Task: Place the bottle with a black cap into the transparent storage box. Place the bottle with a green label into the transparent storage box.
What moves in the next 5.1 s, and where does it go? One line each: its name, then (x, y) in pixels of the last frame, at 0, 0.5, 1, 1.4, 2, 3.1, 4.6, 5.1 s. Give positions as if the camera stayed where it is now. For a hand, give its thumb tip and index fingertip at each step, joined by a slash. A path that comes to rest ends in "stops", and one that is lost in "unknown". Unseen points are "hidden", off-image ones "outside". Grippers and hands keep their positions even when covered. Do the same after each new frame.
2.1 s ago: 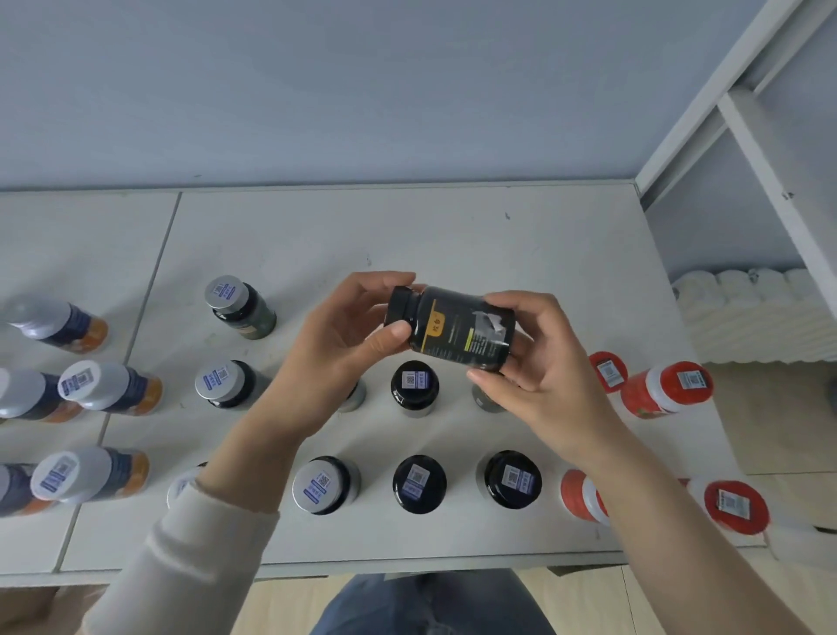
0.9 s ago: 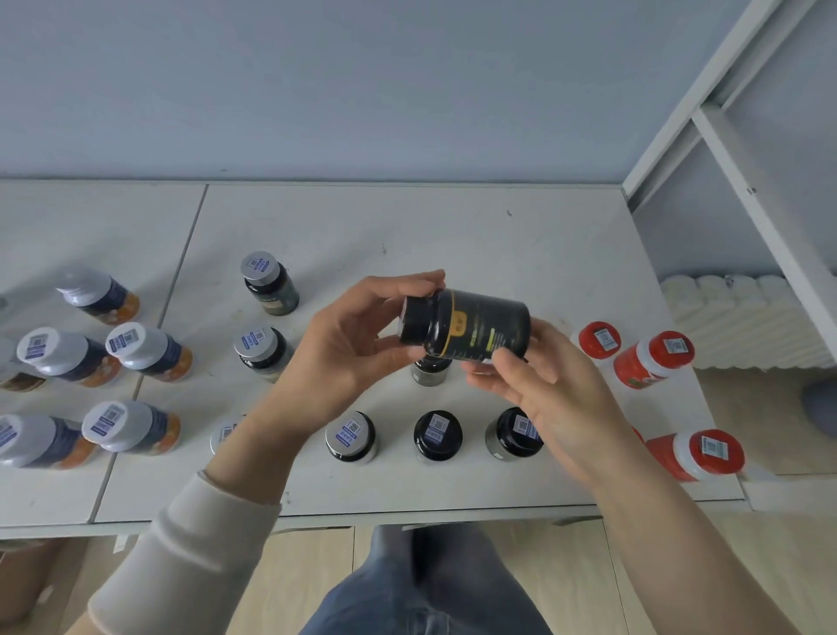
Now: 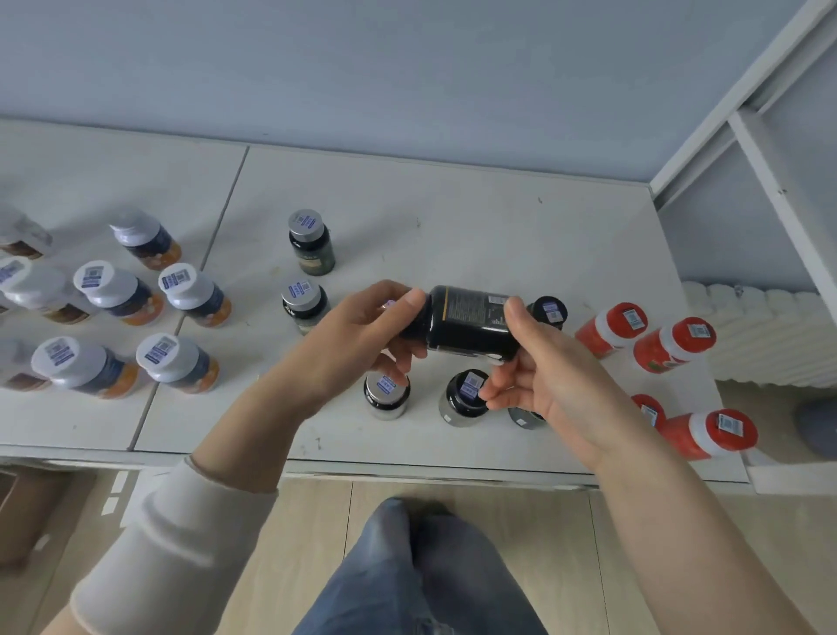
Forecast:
black bottle with black cap: (460, 322) (407, 466) outside outside outside outside hidden hidden
left hand: (421, 287)/(432, 316) (341, 445)/(376, 434) outside outside outside outside outside (155, 588)/(182, 528)
right hand: (511, 306)/(472, 331) (449, 417)/(426, 461) outside outside outside outside outside outside/(315, 620)

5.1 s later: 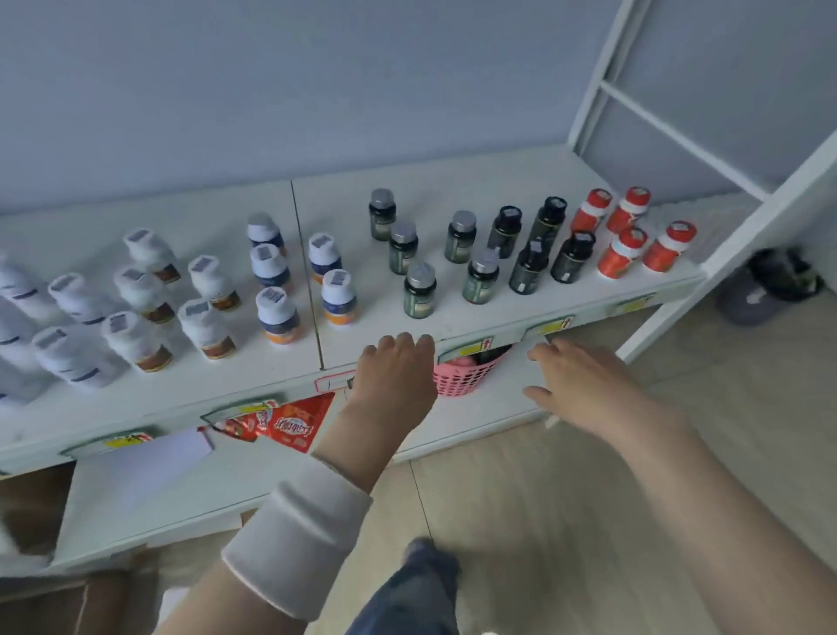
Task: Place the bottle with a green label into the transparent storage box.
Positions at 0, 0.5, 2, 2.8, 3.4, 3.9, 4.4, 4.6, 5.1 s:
green-label bottle with silver cap: (481, 275) (481, 275) (505, 225) (477, 273) (476, 281) stops
green-label bottle with silver cap: (420, 289) (420, 289) (420, 289) (420, 289) (426, 266) (432, 244) (414, 256) (418, 257) (414, 262)
left hand: (430, 369)/(426, 340) (490, 261)/(479, 234) (500, 203)/(496, 172) (490, 263)/(490, 238) (470, 266)/(449, 235) (428, 209)/(420, 207) (402, 214)/(392, 212) (405, 216)/(395, 194) (394, 231)/(392, 216)
right hand: (519, 379)/(529, 351) (543, 263)/(543, 246) (535, 216)/(529, 195) (536, 230)/(532, 203) (517, 230)/(518, 207) (461, 202)/(448, 216) (436, 244)/(428, 208) (441, 247)/(436, 213) (434, 247)/(432, 207)

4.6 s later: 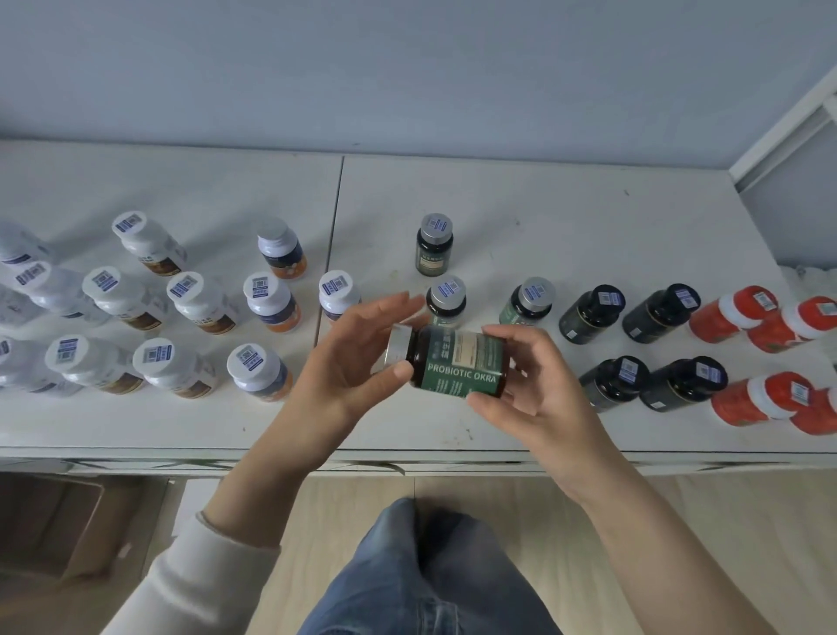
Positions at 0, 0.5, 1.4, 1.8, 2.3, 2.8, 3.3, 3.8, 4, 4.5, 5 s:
green-label bottle with silver cap: (447, 360) (446, 347) hidden hidden (434, 384) stops
green-label bottle with silver cap: (528, 301) (528, 301) (528, 301) (538, 306) (578, 262) (576, 270) (554, 267) (522, 312) (523, 310) (514, 315) (514, 315)
green-label bottle with silver cap: (446, 300) (446, 300) (446, 300) (446, 300) (446, 300) (446, 300) (446, 300) (446, 300) (446, 300) (462, 283) (452, 282)
left hand: (420, 360)/(421, 303) (414, 335)/(421, 302) (485, 371)/(499, 316) (552, 302)/(541, 272) (560, 248)/(553, 231) (552, 266)/(558, 216) (535, 250)/(537, 225) (530, 313)/(548, 283) (537, 316)/(550, 272) (457, 273)/(452, 253) (416, 278)/(415, 242)
right hand: (471, 398)/(481, 338) (463, 384)/(481, 314) (563, 357)/(580, 303) (614, 311)/(619, 271) (604, 289)/(615, 232) (602, 293)/(611, 250) (577, 299)/(597, 243) (605, 314)/(610, 268) (602, 314)/(607, 272) (522, 278)/(530, 236) (472, 296)/(479, 259)

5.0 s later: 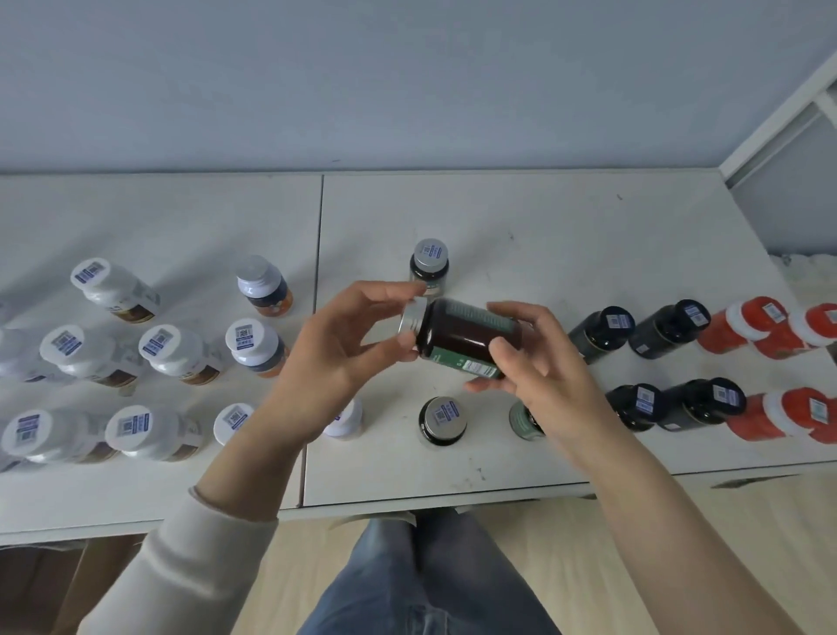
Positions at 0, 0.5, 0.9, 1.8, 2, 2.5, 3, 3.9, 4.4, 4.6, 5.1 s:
green-label bottle with silver cap: (429, 264) (429, 264) (429, 264) (429, 264) (429, 264) (476, 241) (485, 257) (483, 260) (482, 276) (474, 270) (435, 276)
green-label bottle with silver cap: (462, 336) (462, 324) (453, 325) (450, 339) (445, 332) stops
left hand: (422, 335)/(417, 293) (424, 330)/(428, 280) (423, 314)/(428, 266) (438, 352)/(468, 319) (482, 303)/(472, 257) (461, 231)/(449, 203) (458, 250)/(454, 206) (459, 256)/(462, 208) (453, 282)/(447, 232) (436, 283)/(443, 222) (393, 252)/(411, 228)
right hand: (484, 350)/(488, 306) (480, 364)/(505, 287) (470, 369)/(482, 301) (525, 327)/(523, 280) (523, 310)/(517, 268) (500, 259)/(506, 226) (507, 295)/(517, 238) (497, 303)/(514, 253) (486, 314)/(528, 238) (493, 305)/(526, 230) (454, 322)/(470, 242)

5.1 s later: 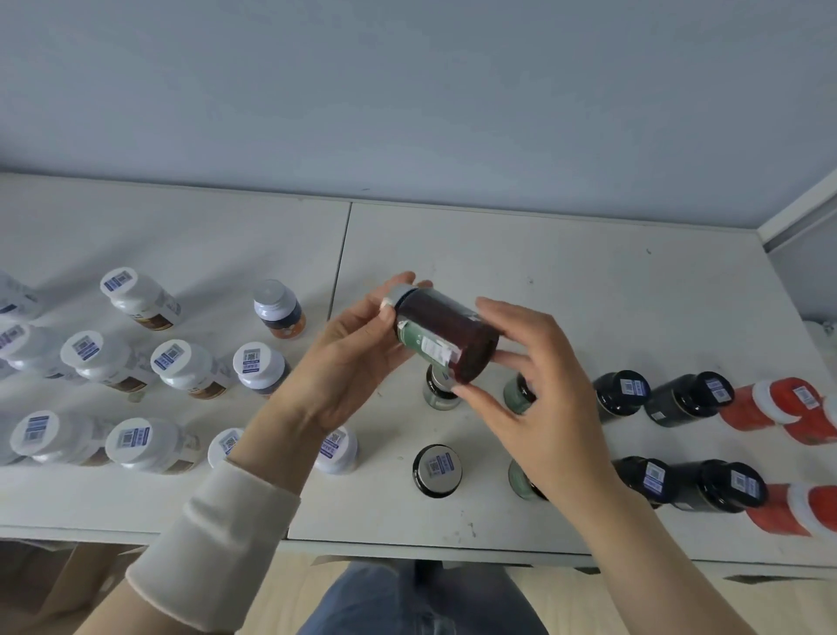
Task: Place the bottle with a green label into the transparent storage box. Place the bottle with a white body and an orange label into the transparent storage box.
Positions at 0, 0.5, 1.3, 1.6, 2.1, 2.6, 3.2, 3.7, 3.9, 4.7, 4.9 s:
green-label bottle with silver cap: (441, 331) (366, 443) outside outside outside outside outside outside outside hidden hidden
left hand: (400, 306)/(423, 277) (323, 425)/(336, 350) outside outside outside outside outside outside outside outside outside
right hand: (455, 379)/(478, 304) (397, 497)/(417, 419) outside outside outside outside outside outside outside outside outside

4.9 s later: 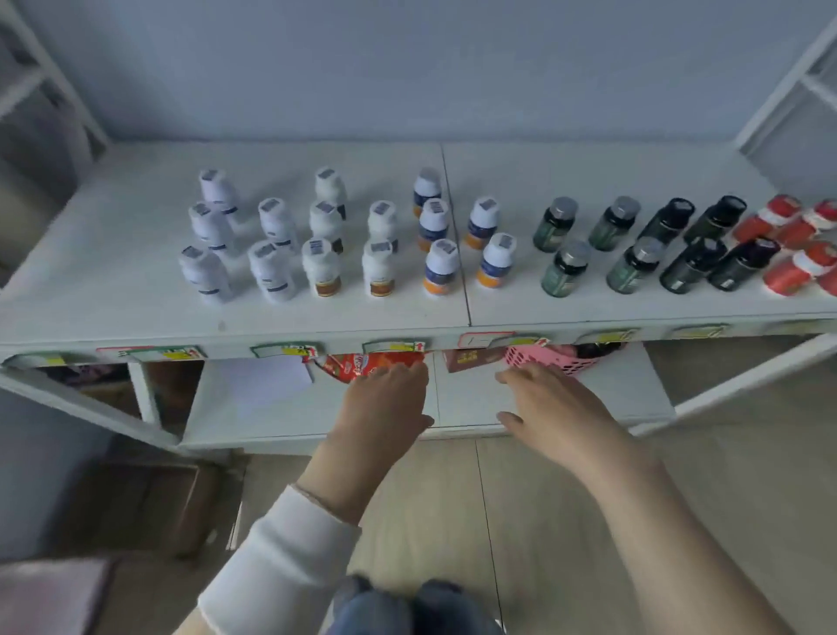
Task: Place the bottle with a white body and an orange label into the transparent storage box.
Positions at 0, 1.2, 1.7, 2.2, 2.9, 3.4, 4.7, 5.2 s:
white bottle with orange and blue label: (496, 261) (543, 215) (545, 206) (534, 214) (506, 263) stops
white bottle with orange and blue label: (481, 223) (481, 223) (481, 223) (481, 223) (481, 223) (481, 223) (520, 205) (498, 210)
left hand: (433, 406)/(422, 369) (524, 182)/(524, 190) (531, 182)/(529, 164) (506, 189)/(517, 197) (512, 265)/(520, 242) (503, 212)/(486, 190) (510, 166)/(510, 150) (506, 173)/(511, 147)
right hand: (495, 406)/(494, 367) (573, 207)/(567, 189) (580, 194)/(563, 189) (538, 222)/(558, 177) (559, 235)/(559, 201) (549, 220)/(549, 191) (554, 189)/(564, 149) (549, 218)/(546, 180)

